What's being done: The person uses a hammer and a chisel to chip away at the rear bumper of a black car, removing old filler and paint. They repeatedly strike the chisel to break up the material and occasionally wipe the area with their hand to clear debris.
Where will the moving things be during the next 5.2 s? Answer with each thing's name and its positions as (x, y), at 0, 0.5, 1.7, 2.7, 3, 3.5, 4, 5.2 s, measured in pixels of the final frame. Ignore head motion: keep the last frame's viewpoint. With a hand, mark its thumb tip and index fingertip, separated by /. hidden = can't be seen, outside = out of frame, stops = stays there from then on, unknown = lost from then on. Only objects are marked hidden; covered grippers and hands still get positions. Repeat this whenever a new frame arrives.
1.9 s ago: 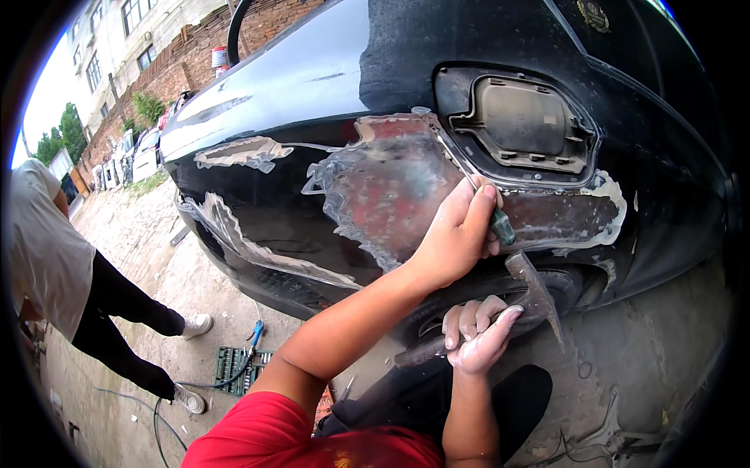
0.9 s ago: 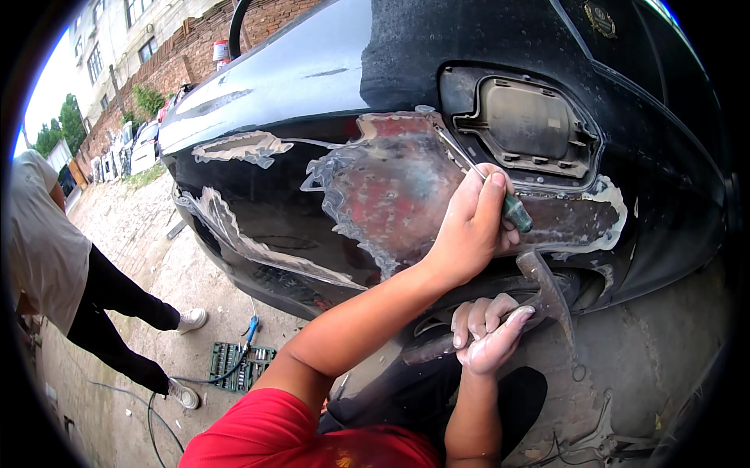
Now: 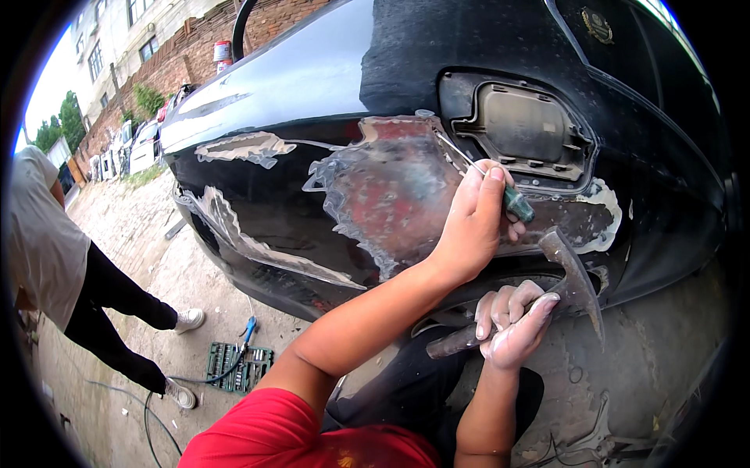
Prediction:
hammer with pointed steel head: (544, 300) (535, 290) (508, 315) (505, 335) (496, 350) (492, 369) (488, 372) (613, 287)
green-handled screwdriver-style chisel: (489, 179) (486, 183) (477, 186) (466, 240) (442, 340) (461, 360) (458, 363) (549, 241)
left hand: (495, 169)/(507, 185) (494, 171)/(504, 189) (487, 180)/(495, 197) (483, 248)/(481, 252) (459, 354)/(464, 350) (391, 295)/(370, 233) (437, 238)/(416, 169) (570, 246)/(579, 252)
right hand: (558, 293)/(516, 318) (552, 282)/(511, 309) (524, 303)/(486, 333) (515, 334)/(482, 347) (484, 352)/(474, 354) (486, 370)/(479, 370) (482, 369)/(475, 373) (591, 266)/(592, 261)

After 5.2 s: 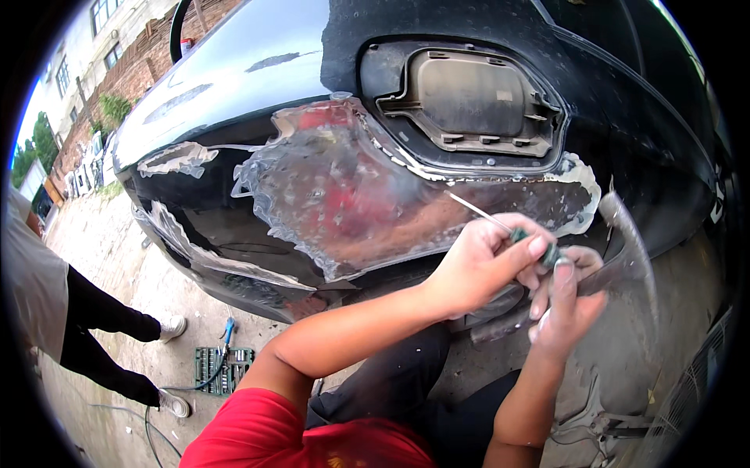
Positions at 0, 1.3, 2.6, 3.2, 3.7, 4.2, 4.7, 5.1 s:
hammer with pointed steel head: (592, 284) (620, 271) (634, 235) (630, 242) (627, 248) (628, 246) (627, 250) (652, 244)
green-handled screwdriver-style chisel: (511, 232) (529, 194) (523, 175) (524, 183) (525, 185) (512, 178) (520, 181) (517, 166)
left hand: (537, 238)/(549, 244) (538, 176)/(554, 195) (533, 155)/(556, 174) (536, 167)/(553, 182) (535, 167)/(553, 185) (522, 158)/(540, 174) (529, 160)/(552, 182) (512, 144)/(553, 165)
right hand: (564, 261)/(566, 252) (644, 248)/(605, 288) (651, 192)/(626, 247) (646, 206)/(620, 257) (643, 211)/(617, 260) (650, 207)/(619, 259) (651, 218)/(620, 264) (678, 199)/(641, 255)

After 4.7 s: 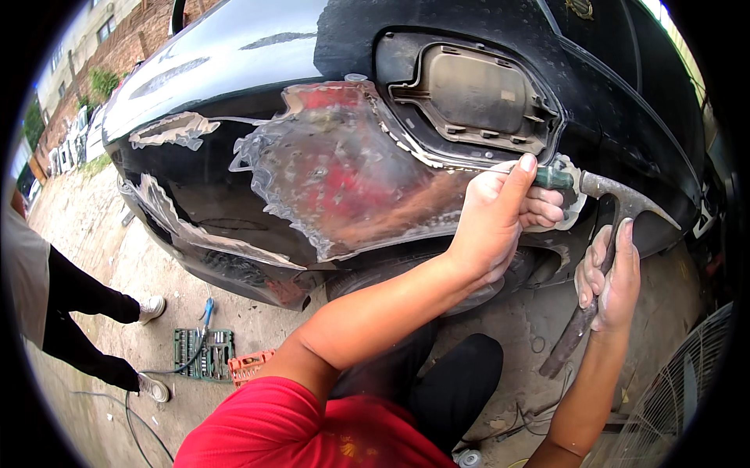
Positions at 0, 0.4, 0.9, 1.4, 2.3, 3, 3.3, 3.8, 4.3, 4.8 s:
hammer with pointed steel head: (609, 246) (634, 242) (635, 209) (649, 219) (576, 305) (506, 359) (494, 360) (466, 366) (482, 370) (486, 354)
green-handled screwdriver-style chisel: (516, 174) (515, 160) (513, 150) (507, 153) (509, 193) (496, 325) (464, 332) (463, 346) (462, 345) (480, 335)
left hand: (526, 156)/(544, 178) (513, 139)/(548, 162) (508, 130)/(548, 147) (502, 132)/(543, 149) (512, 178)/(530, 204) (508, 342)/(517, 340) (474, 334)/(473, 344) (472, 343)/(473, 341) (433, 320)/(445, 325) (463, 362)/(491, 336)
right hand: (633, 219)/(602, 258) (660, 204)/(623, 251) (653, 167)/(629, 228) (667, 162)/(639, 223) (618, 289)/(566, 308) (525, 344)/(514, 348) (509, 352)/(482, 357) (468, 360)/(458, 354) (478, 355)/(476, 356) (475, 342)/(477, 336)

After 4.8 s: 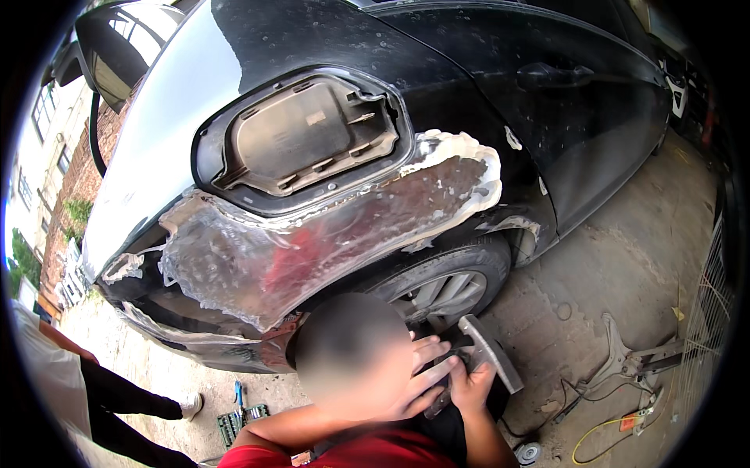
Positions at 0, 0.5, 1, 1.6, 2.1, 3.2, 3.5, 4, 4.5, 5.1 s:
hammer with pointed steel head: (471, 365) (487, 369) (503, 377) (515, 360) (554, 347) (369, 163) (317, 157) (315, 172) (282, 184) (283, 189)
green-handled screwdriver-style chisel: (450, 351) (412, 294) (323, 162) (342, 165) (395, 166) (372, 172) (364, 160) (331, 164) (342, 164) (340, 173)
left hand: (433, 386)/(450, 354) (383, 327)/(370, 320) (362, 130)/(355, 180) (380, 140)/(373, 170) (431, 140)/(446, 139) (417, 137)/(427, 119) (407, 132)/(421, 116) (396, 130)/(407, 106) (388, 130)/(388, 109) (379, 144)/(377, 117)
right hand: (452, 358)/(456, 349) (506, 350)/(484, 367) (521, 358)/(499, 375) (539, 335)/(511, 351) (556, 328)/(528, 346) (458, 179)/(524, 162) (454, 197)/(532, 185) (407, 200)/(459, 160) (404, 209)/(458, 153) (399, 193)/(446, 155)

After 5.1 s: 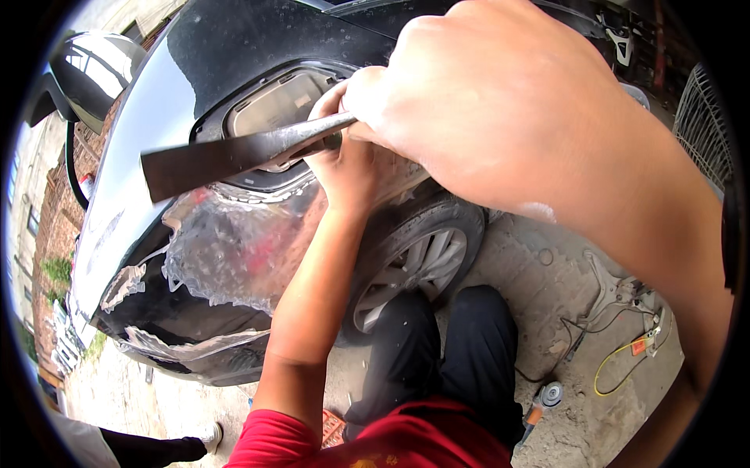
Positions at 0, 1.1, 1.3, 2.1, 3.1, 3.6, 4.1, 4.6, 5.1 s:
hammer with pointed steel head: (311, 130) (331, 120) (320, 130) (500, 129) (312, 233) (563, 199) (485, 300) (473, 298) (471, 296)
green-handled screwdriver-style chisel: (328, 142) (322, 151) (333, 156) (340, 175) (303, 226) (279, 260) (399, 342) (410, 341) (415, 351)
left hand: (358, 112)/(350, 94) (342, 111)/(341, 94) (352, 121)/(351, 100) (370, 139)/(373, 118) (366, 155)/(350, 138) (299, 252)/(311, 246) (419, 336)/(423, 323) (426, 338)/(428, 323) (428, 348)/(430, 331)
right hand: (394, 118)/(418, 90) (412, 125)/(443, 97) (419, 138)/(451, 110) (525, 159)/(546, 170) (375, 142)/(432, 112) (552, 212)/(543, 243) (493, 288)/(485, 308) (478, 289)/(473, 307) (479, 284)/(473, 302)

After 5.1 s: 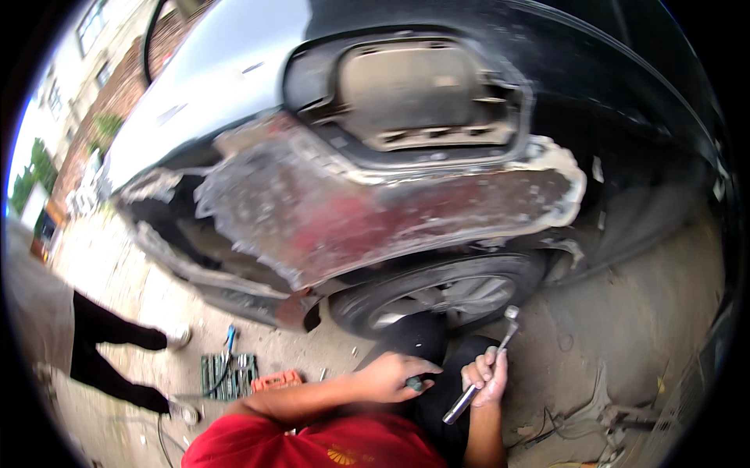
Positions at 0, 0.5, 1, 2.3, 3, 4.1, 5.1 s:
hammer with pointed steel head: (495, 357) (504, 359) (502, 372) (493, 366) (492, 373) (500, 390) (524, 380)
green-handled screwdriver-style chisel: (416, 383) (395, 393) (254, 320) (222, 294) (209, 293) (323, 364) (417, 363)
left hand: (429, 386)/(440, 372) (395, 396)/(409, 376) (262, 317)/(229, 287) (226, 294)/(197, 266) (214, 291)/(186, 265) (331, 364)/(340, 327) (407, 377)/(421, 355)
right hand: (507, 350)/(493, 363) (520, 347)/(503, 351) (518, 354)/(500, 357) (510, 349)/(491, 352) (514, 352)/(493, 355) (525, 377)/(508, 370) (522, 370)/(517, 360)

